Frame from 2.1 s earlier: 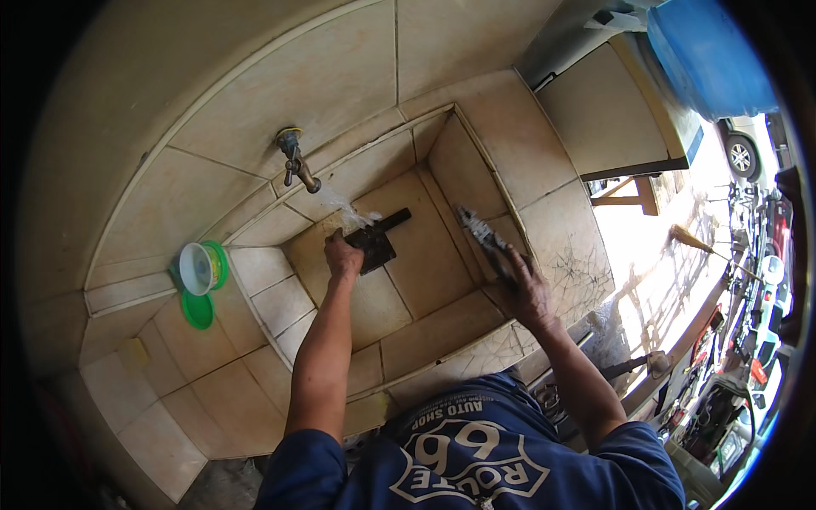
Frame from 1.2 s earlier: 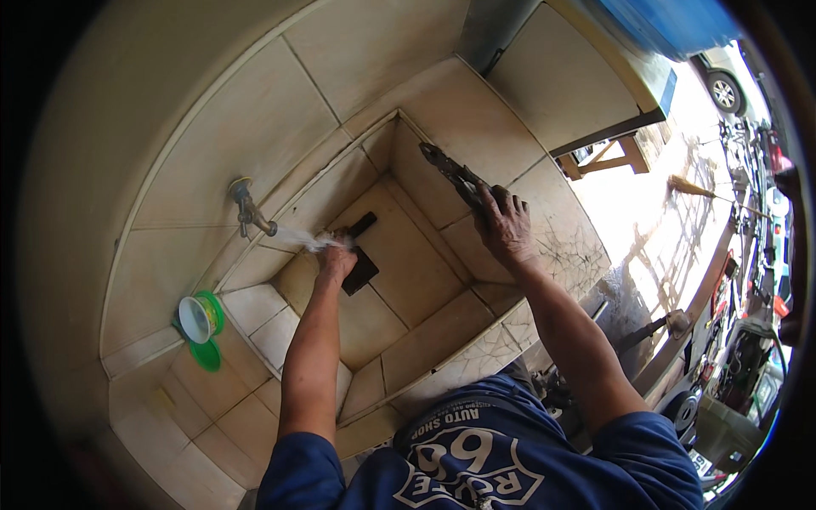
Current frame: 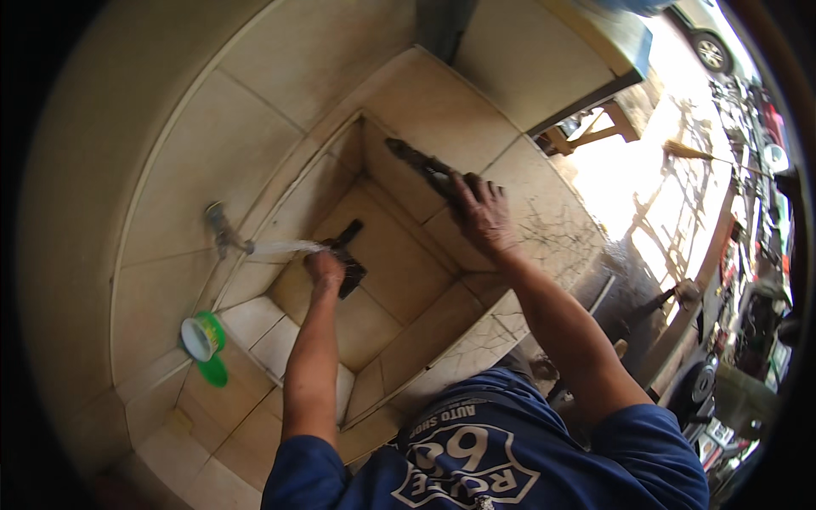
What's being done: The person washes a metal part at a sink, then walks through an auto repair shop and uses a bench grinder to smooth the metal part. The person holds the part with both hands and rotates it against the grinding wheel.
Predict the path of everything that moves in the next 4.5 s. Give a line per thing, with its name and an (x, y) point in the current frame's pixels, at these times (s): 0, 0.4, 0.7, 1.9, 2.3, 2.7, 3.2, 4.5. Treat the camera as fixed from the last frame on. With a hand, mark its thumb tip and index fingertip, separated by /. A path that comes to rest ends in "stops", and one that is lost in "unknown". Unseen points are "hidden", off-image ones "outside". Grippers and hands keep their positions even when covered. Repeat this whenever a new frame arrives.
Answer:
dark metal rod: (344, 238) (343, 241) (343, 240) (346, 245) (345, 248) (340, 249) (337, 246) (305, 261)
left hand: (333, 264)/(326, 252) (340, 262)/(330, 247) (340, 261)/(332, 247) (329, 280)/(315, 259) (327, 276)/(316, 259) (333, 265)/(322, 261) (321, 274)/(302, 261) (321, 251)/(307, 246)

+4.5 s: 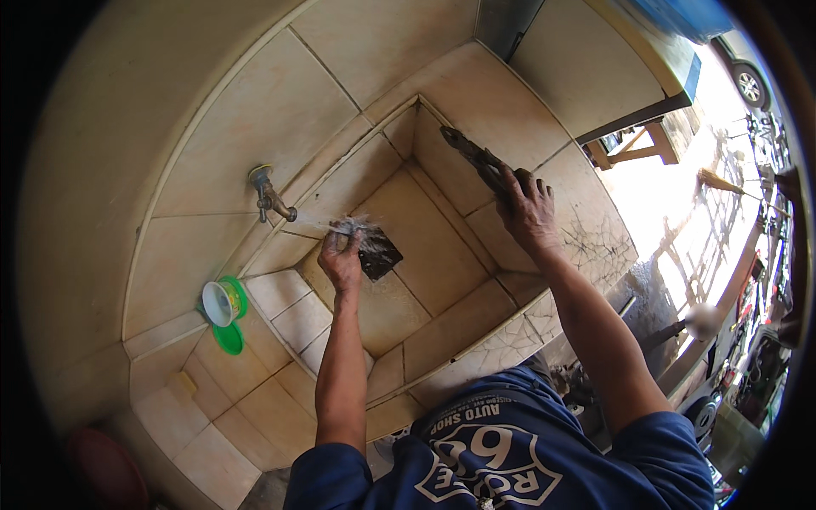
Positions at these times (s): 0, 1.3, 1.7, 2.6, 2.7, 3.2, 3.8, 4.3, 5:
dark metal rod: (343, 237) (347, 227) (356, 221) (356, 221) (356, 221) (356, 221) (356, 221) (356, 221) (360, 230)
large pliers: (482, 162) (483, 163) (481, 161) (488, 158) (501, 163) (556, 186) (557, 186) (559, 194) (559, 194)
left hand: (360, 230)/(346, 223) (364, 224)/(348, 216) (366, 247)/(348, 239) (397, 346)/(384, 339) (391, 344)/(377, 340) (385, 347)/(375, 345) (389, 348)/(380, 347) (398, 345)/(388, 340) (388, 232)/(366, 223)
right hand: (502, 199)/(505, 164) (501, 198)/(503, 163) (501, 198)/(505, 163) (503, 180)/(508, 147) (516, 186)/(522, 152) (566, 219)/(579, 184) (566, 218)/(582, 184) (529, 203)/(541, 169) (511, 209)/(512, 175)

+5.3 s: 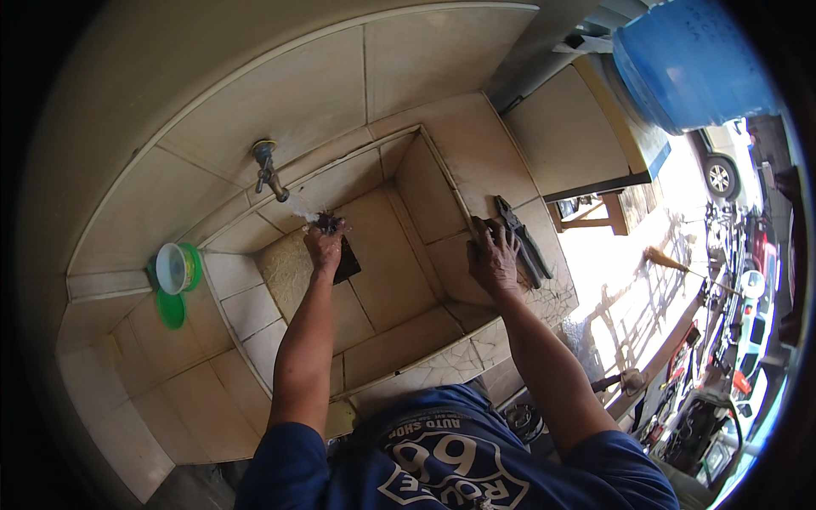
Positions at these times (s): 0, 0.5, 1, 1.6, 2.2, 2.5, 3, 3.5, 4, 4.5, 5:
dark metal rod: (328, 224) (326, 227) (328, 226) (322, 227) (342, 237) (341, 243) (322, 225) stops

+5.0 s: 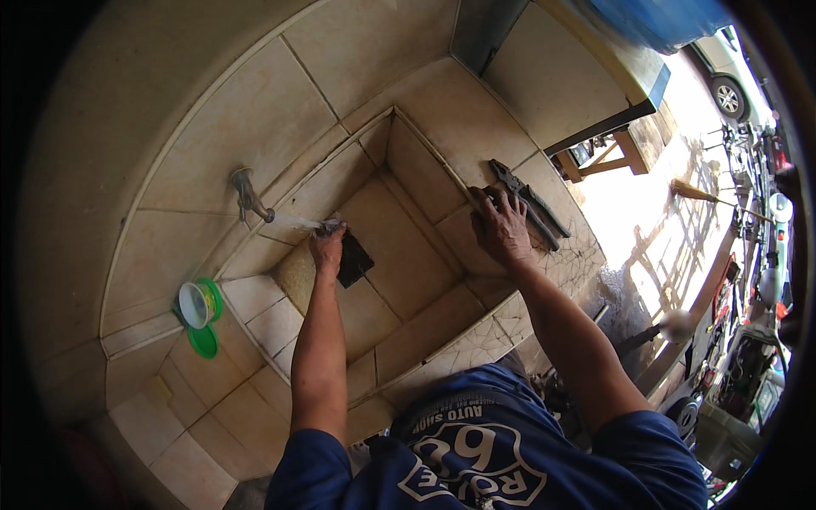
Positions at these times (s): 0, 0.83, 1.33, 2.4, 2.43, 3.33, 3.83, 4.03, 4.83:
dark metal rod: (328, 228) (326, 226) (324, 229) (331, 245) (331, 244) (318, 230) (326, 235) (326, 232) (326, 242)
left hand: (345, 225)/(339, 225) (342, 220)/(335, 223) (343, 227)/(335, 225) (328, 226)/(334, 234) (328, 225)/(333, 234) (307, 219)/(325, 221) (314, 222)/(326, 225) (309, 221)/(325, 222) (327, 228)/(327, 233)

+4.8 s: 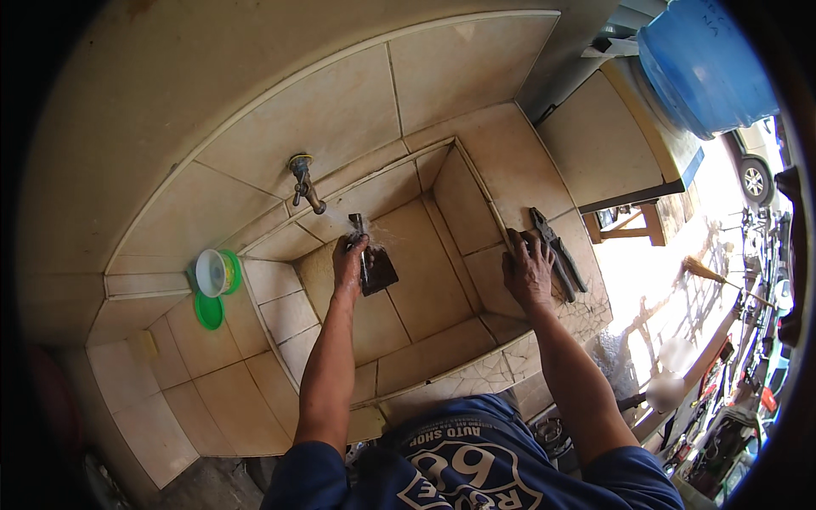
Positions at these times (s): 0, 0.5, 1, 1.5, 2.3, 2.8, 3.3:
dark metal rod: (360, 247) (357, 235) (358, 246) (359, 246) (360, 250) (366, 310) (363, 340)
left hand: (364, 235)/(362, 240) (344, 214)/(361, 219) (352, 212)/(355, 226) (340, 204)/(353, 223) (353, 216)/(359, 222) (358, 287)/(368, 296) (359, 315)/(369, 333)
right hand: (509, 256)/(516, 230) (509, 256)/(516, 230) (509, 257)/(516, 232) (509, 256)/(515, 232) (502, 248)/(509, 223) (303, 187)/(313, 179) (307, 192)/(320, 181)

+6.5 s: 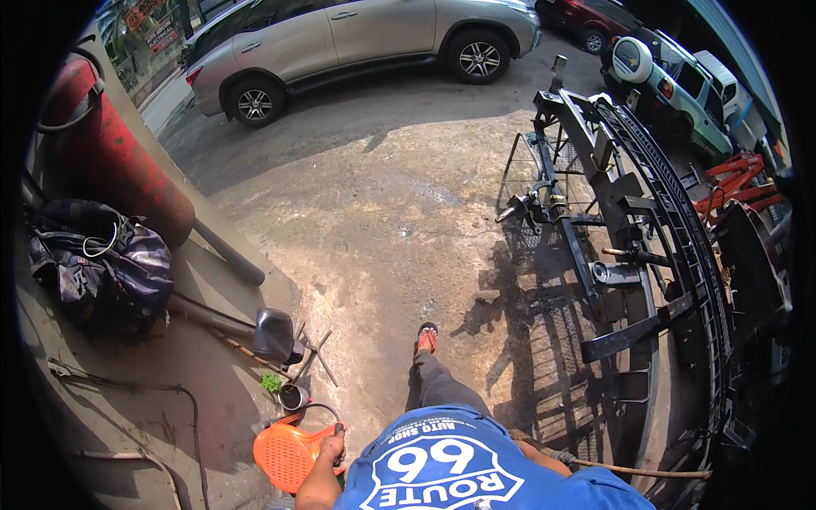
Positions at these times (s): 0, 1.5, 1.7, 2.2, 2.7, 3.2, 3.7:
dark metal rod: (338, 433) (469, 54) (500, 44) (550, 41) (574, 42) (558, 59) (557, 55)
large pliers: hidden (521, 117) (524, 123) (560, 115) (593, 98) (606, 92) (602, 73)
left hand: (341, 429)/(344, 445) (468, 50)/(473, 55) (503, 43)/(502, 47) (555, 42)/(552, 43) (571, 37)/(578, 44) (561, 61)/(560, 60) (560, 57)/(559, 56)
right hand: (504, 441)/(501, 449) (515, 116)/(518, 121) (519, 120)/(522, 127) (555, 112)/(556, 115) (589, 96)/(590, 98) (604, 91)/(605, 91) (600, 73)/(602, 73)

